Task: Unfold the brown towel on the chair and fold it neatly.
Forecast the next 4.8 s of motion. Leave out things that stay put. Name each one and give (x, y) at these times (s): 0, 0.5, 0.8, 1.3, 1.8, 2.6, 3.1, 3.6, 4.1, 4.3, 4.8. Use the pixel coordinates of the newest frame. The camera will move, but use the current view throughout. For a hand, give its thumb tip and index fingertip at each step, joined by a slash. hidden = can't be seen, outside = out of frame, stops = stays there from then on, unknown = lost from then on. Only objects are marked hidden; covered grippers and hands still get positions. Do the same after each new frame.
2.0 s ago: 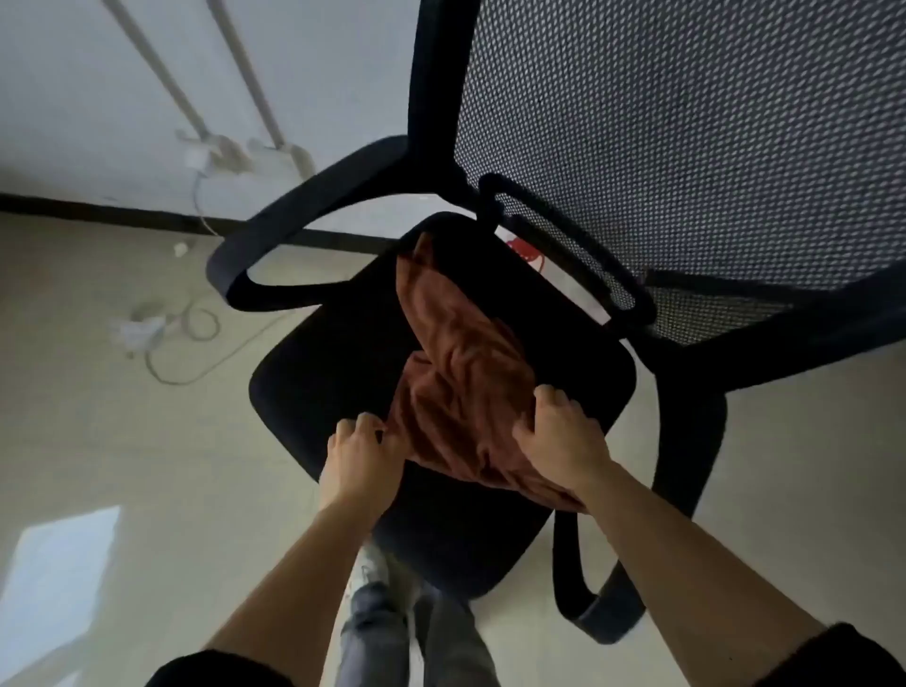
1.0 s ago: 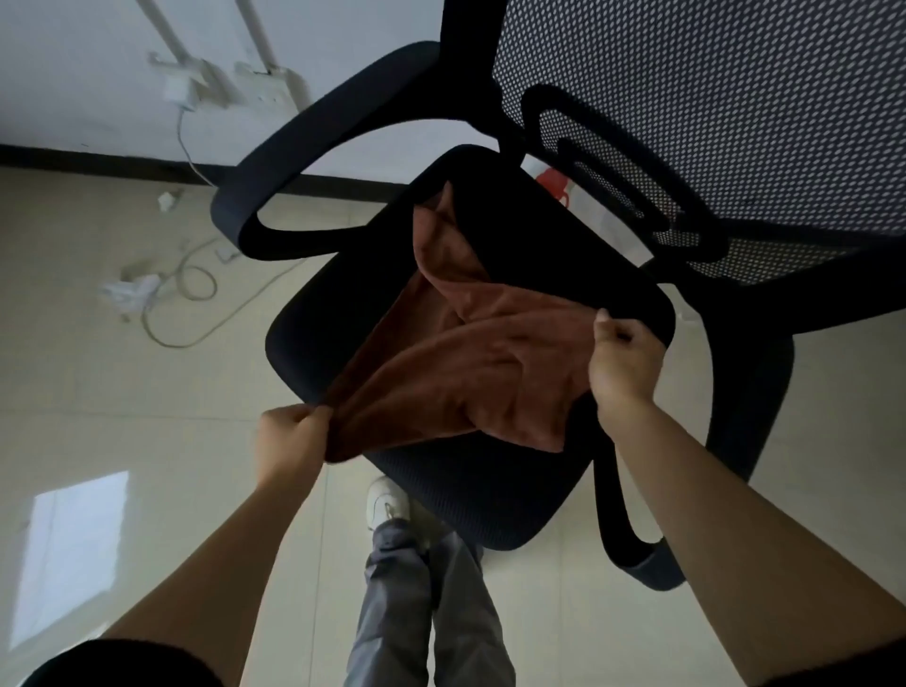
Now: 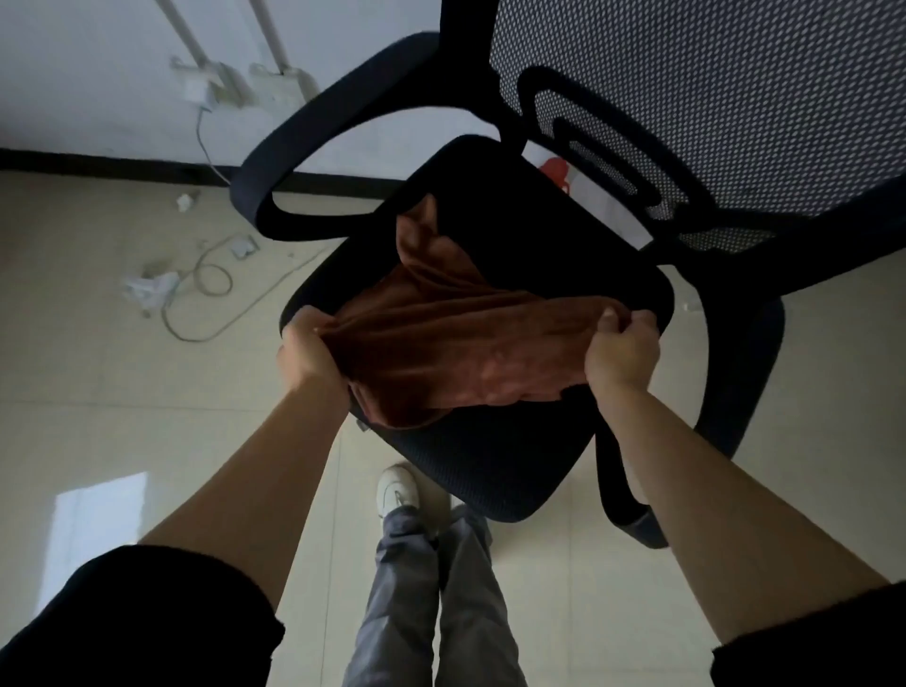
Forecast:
brown towel: (460, 347) (517, 299) (588, 294) (528, 165) (491, 183) (452, 327) (453, 365) (454, 362) (458, 360) (460, 358) (464, 348)
left hand: (334, 327)/(317, 337) (227, 152)/(221, 189) (48, 16)/(29, 19) outside (261, 190)/(266, 186) (328, 412)/(317, 422) (323, 484)/(311, 486) (352, 373)/(346, 386) (359, 250)/(338, 239) (354, 238)/(331, 229) (350, 229)/(343, 239)
right hand: (622, 307)/(625, 309) (803, 178)/(802, 222) outside outside (742, 236)/(740, 193) (589, 392)/(596, 390) (587, 474)/(588, 481) (561, 386)/(561, 399) (558, 269)/(573, 265) (551, 260)/(563, 262) (584, 245)/(582, 253)

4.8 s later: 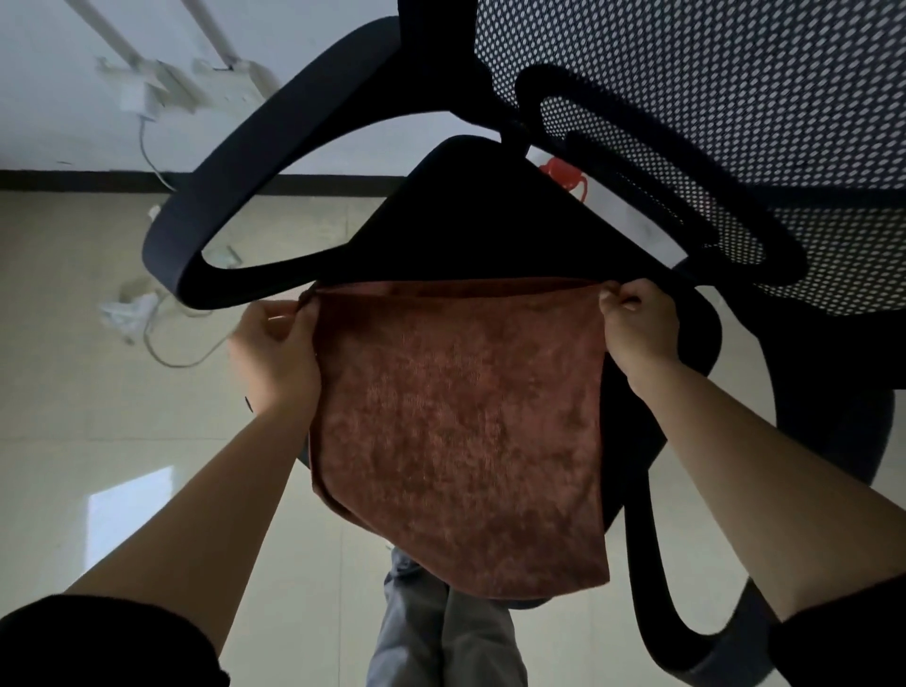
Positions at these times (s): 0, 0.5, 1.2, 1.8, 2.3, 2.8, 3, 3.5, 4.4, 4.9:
brown towel: (460, 425) (458, 427) (461, 405) (466, 392) (467, 388) (466, 389) (472, 391) (471, 394) (468, 386) (465, 378)
left hand: (310, 296)/(304, 306) (318, 281)/(306, 287) (327, 238)/(322, 238) (340, 247)/(330, 245) (329, 225)/(327, 233) (331, 231)/(326, 229) (354, 265)/(358, 248) (370, 249)/(356, 235) (342, 210)/(332, 230) (323, 383)/(294, 380)
right hand: (607, 287)/(604, 293) (588, 281)/(601, 281) (623, 265)/(614, 266) (612, 264)/(614, 254) (615, 251)/(613, 255) (614, 245)/(613, 253) (613, 249)/(612, 255) (613, 247)/(614, 254) (620, 226)/(628, 241) (587, 394)/(605, 398)

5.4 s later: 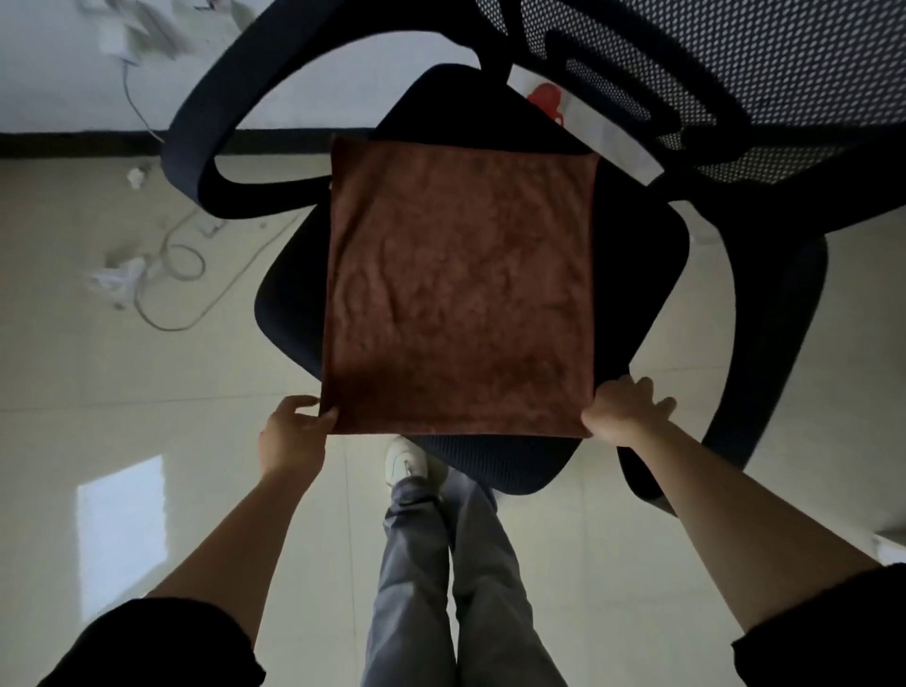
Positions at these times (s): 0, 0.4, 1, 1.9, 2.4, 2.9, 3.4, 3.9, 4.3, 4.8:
brown towel: (460, 290) (462, 304) (441, 341) (446, 261) (448, 253) (447, 255) (457, 333) (399, 336) (374, 324) (379, 340)
left hand: (335, 404)/(319, 402) (339, 431)/(342, 431) (294, 473)/(293, 467) (311, 195)/(310, 192) (332, 251)/(300, 243) (325, 299)/(319, 303) (339, 378)/(313, 372) (359, 350)/(373, 353) (290, 333)/(330, 348) (318, 335)/(306, 344)
right hand: (599, 409)/(602, 405) (590, 420)/(604, 401) (571, 450)/(580, 453) (588, 224)/(580, 223) (574, 240)/(588, 246) (557, 293)/(565, 287) (557, 335)/(568, 337) (432, 329)/(430, 335) (313, 334)/(325, 357) (440, 310)/(456, 325)

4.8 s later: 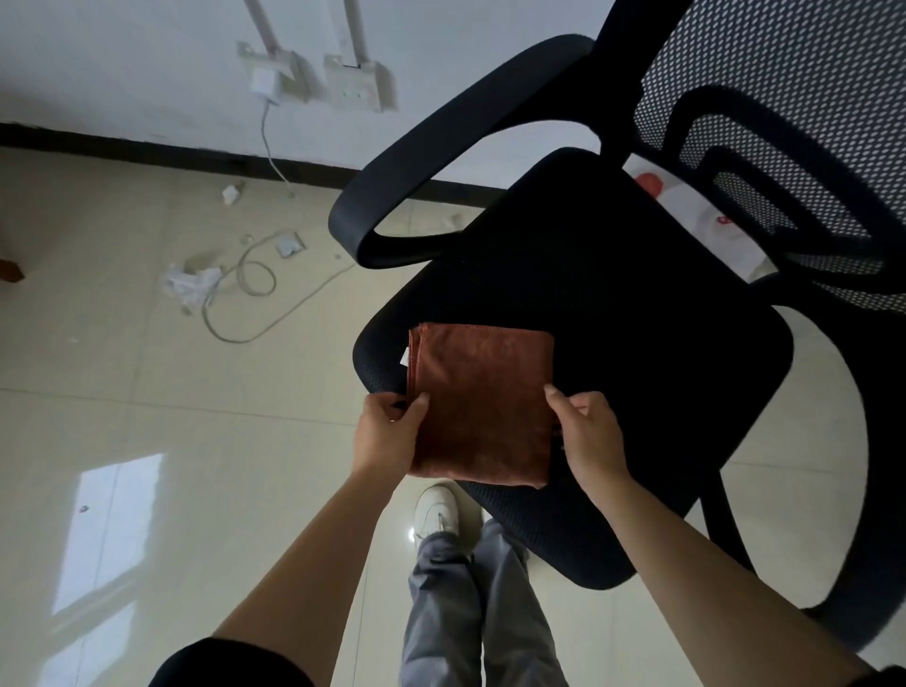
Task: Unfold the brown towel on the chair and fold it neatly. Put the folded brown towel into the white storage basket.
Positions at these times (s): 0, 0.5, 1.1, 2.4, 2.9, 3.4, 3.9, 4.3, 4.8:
brown towel: (480, 404) (499, 424) hidden hidden hidden hidden outside outside outside
left hand: (424, 391)/(403, 395) (460, 422)/(456, 398) unknown
right hand: (549, 385)/(558, 401) (547, 422)/(540, 416) outside unknown

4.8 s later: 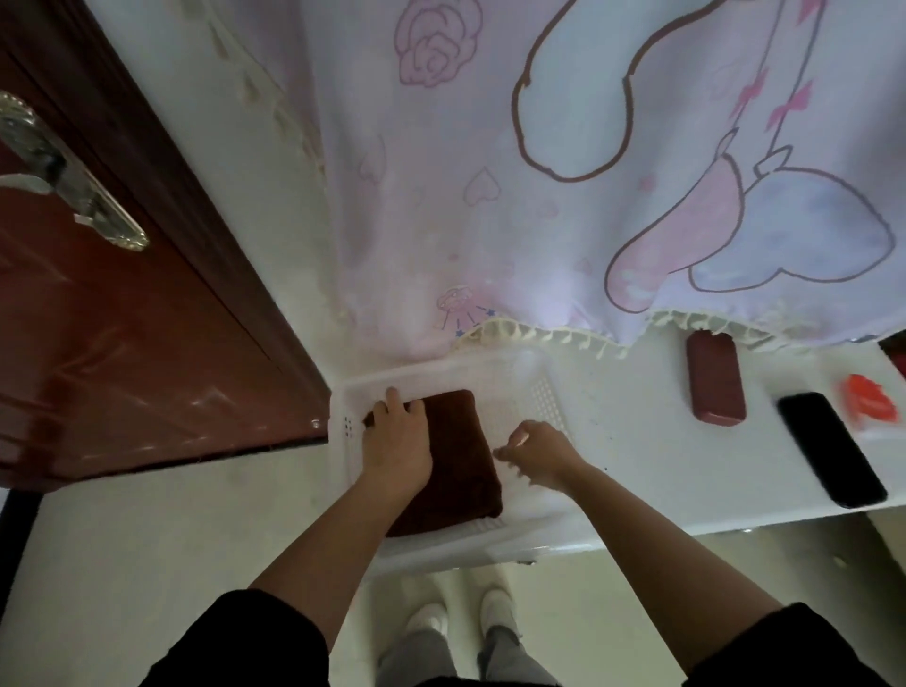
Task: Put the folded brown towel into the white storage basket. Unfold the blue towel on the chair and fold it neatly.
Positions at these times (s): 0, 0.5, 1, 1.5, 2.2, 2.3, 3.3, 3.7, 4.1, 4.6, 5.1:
brown towel: (446, 465) (420, 454) hidden hidden hidden hidden hidden hidden hidden hidden hidden
left hand: (410, 443)/(412, 406) (625, 542)/(636, 512) outside unknown
right hand: (494, 449)/(507, 449) (697, 647)/(708, 637) unknown

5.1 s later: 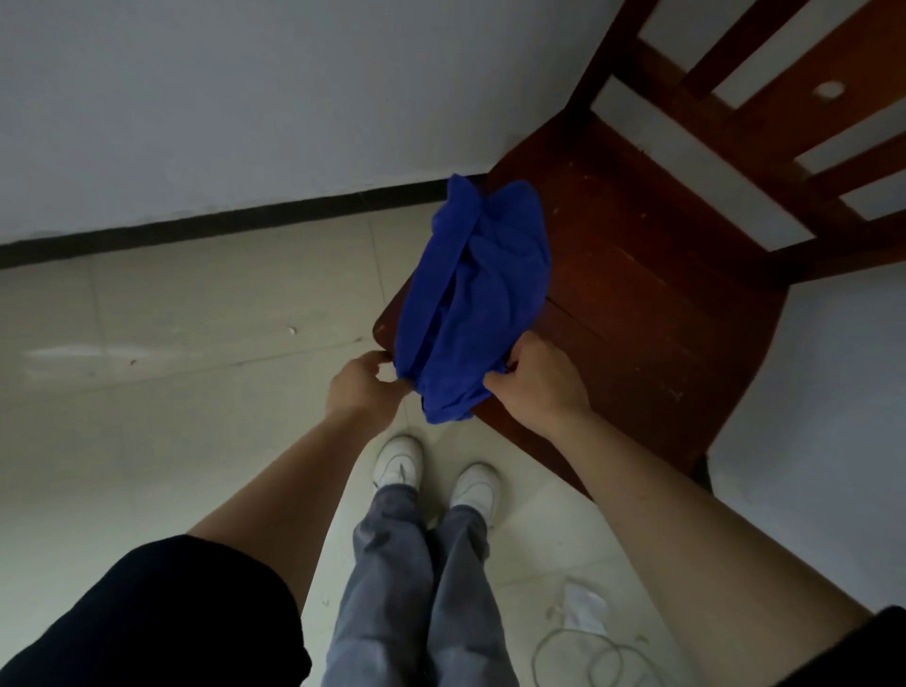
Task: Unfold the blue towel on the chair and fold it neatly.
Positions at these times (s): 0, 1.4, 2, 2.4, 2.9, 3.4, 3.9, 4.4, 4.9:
blue towel: (471, 297) (678, 275) outside outside outside (884, 201) (619, 359) (614, 350) (587, 342)
right hand: (487, 370)/(508, 362) outside unknown

